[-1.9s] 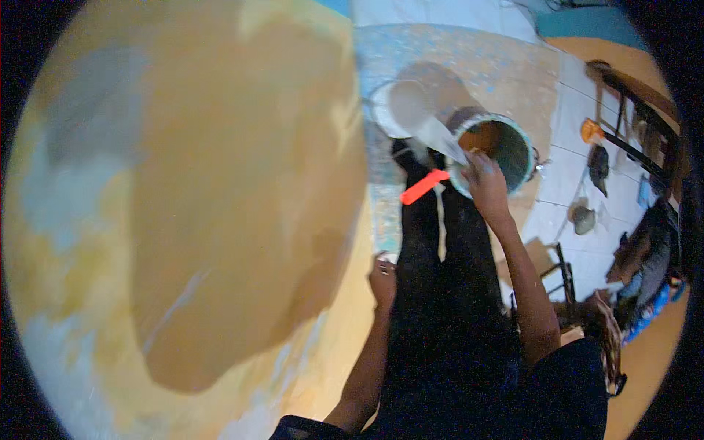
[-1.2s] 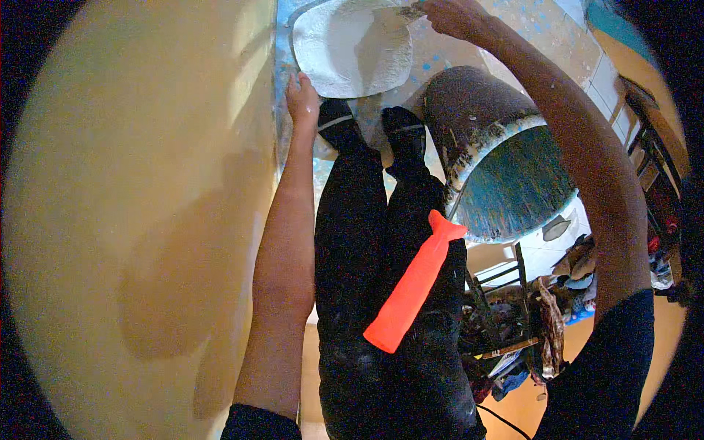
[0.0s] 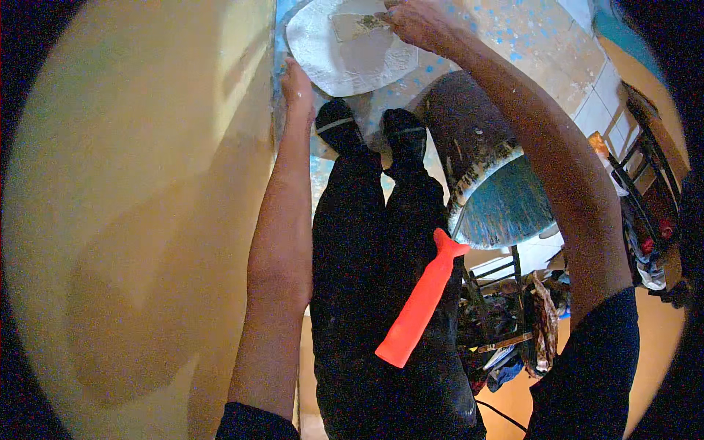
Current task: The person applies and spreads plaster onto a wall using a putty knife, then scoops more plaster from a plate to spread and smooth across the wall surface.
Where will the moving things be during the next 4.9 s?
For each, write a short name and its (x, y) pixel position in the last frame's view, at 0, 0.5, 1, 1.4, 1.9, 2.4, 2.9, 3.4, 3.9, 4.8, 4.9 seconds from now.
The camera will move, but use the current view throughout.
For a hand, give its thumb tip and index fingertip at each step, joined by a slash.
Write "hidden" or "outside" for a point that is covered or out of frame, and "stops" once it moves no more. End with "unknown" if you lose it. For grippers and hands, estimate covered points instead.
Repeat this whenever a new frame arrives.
wide metal putty knife: (372, 21) (358, 40) hidden hidden hidden hidden hidden hidden hidden hidden hidden
left hand: (287, 57)/(296, 59) (297, 96)/(293, 100) (355, 284)/(351, 274) (374, 279)/(356, 267) (364, 260)/(345, 249) (360, 258)/(340, 247) (355, 252)/(338, 243) (357, 275)/(338, 265) (356, 269)/(336, 258) (362, 282)/(343, 271) (363, 282)/(343, 272)
right hand: (385, 28)/(381, 19) (386, 44)/(388, 37) unknown

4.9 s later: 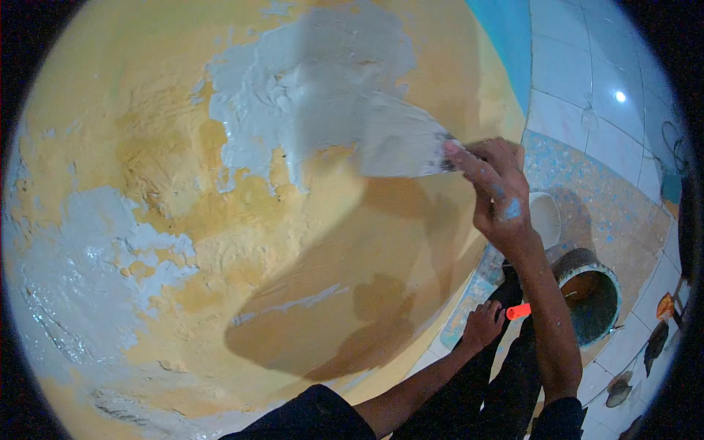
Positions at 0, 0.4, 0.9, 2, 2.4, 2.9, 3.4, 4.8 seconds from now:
wide metal putty knife: (433, 153) (461, 124) (468, 109) (453, 83) (457, 89) (422, 116) (444, 57) (432, 58)
right hand: (466, 175)/(433, 144) (485, 151)/(453, 116) (495, 145)/(465, 108) (491, 120)/(467, 90) (487, 129)/(471, 93) (459, 196)/(448, 131) (471, 159)/(462, 111) (468, 177)/(463, 101)

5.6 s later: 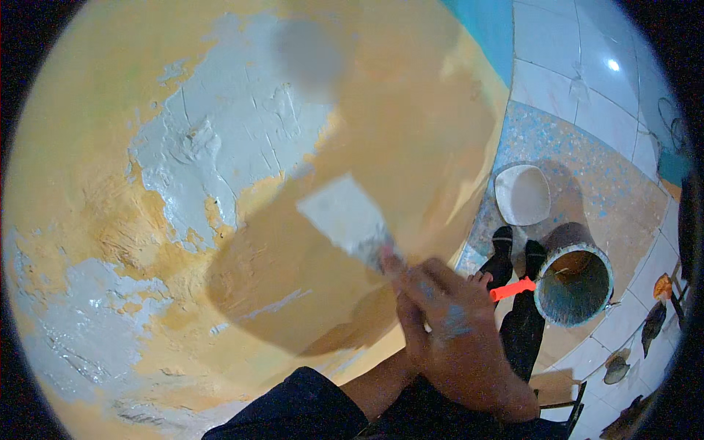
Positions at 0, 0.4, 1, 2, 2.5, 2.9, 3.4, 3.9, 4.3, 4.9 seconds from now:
wide metal putty knife: (372, 242) (366, 219) (369, 246) (317, 269) (298, 282) (314, 315) (276, 164) (254, 195) (185, 143) (271, 168)
right hand: (401, 290)/(388, 227) (387, 264)/(377, 199) (392, 286)/(378, 236) (356, 314)/(331, 266) (337, 335)/(301, 271) (342, 356)/(314, 305) (347, 241)/(315, 203) (322, 286)/(292, 228) (290, 259)/(222, 178) (334, 233)/(323, 186)

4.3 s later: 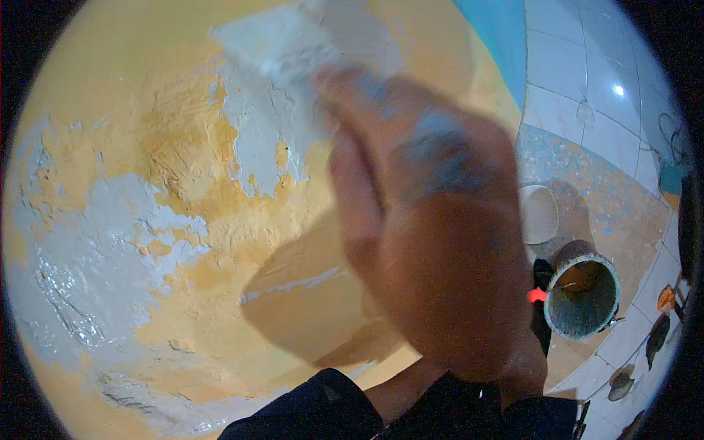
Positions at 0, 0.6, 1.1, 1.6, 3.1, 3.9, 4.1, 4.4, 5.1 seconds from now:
wide metal putty knife: (306, 64) (363, 111) (354, 176) (416, 13) (428, 227) (434, 15) (407, 115) (456, 153) (480, 230)
right hand: (369, 194)/(338, 96) (412, 171)/(403, 134) (402, 239)/(387, 177) (457, 82)/(453, 48) (460, 263)/(451, 237) (460, 37)/(451, 24) (451, 171)/(439, 142) (480, 200)/(474, 182) (502, 268)/(495, 251)

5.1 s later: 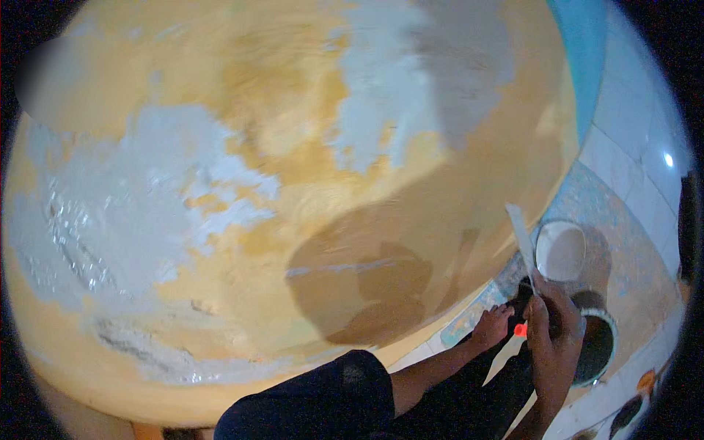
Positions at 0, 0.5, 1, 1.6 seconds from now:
wide metal putty knife: (529, 260) (532, 323) (466, 369) (231, 390)
left hand: (505, 320)/(510, 310) (490, 330)/(495, 319) (438, 369)/(442, 362) (413, 402)/(414, 395)
right hand: (538, 303)/(535, 283) (541, 364)/(545, 346) (467, 414)/(492, 381) (238, 434)/(255, 394)

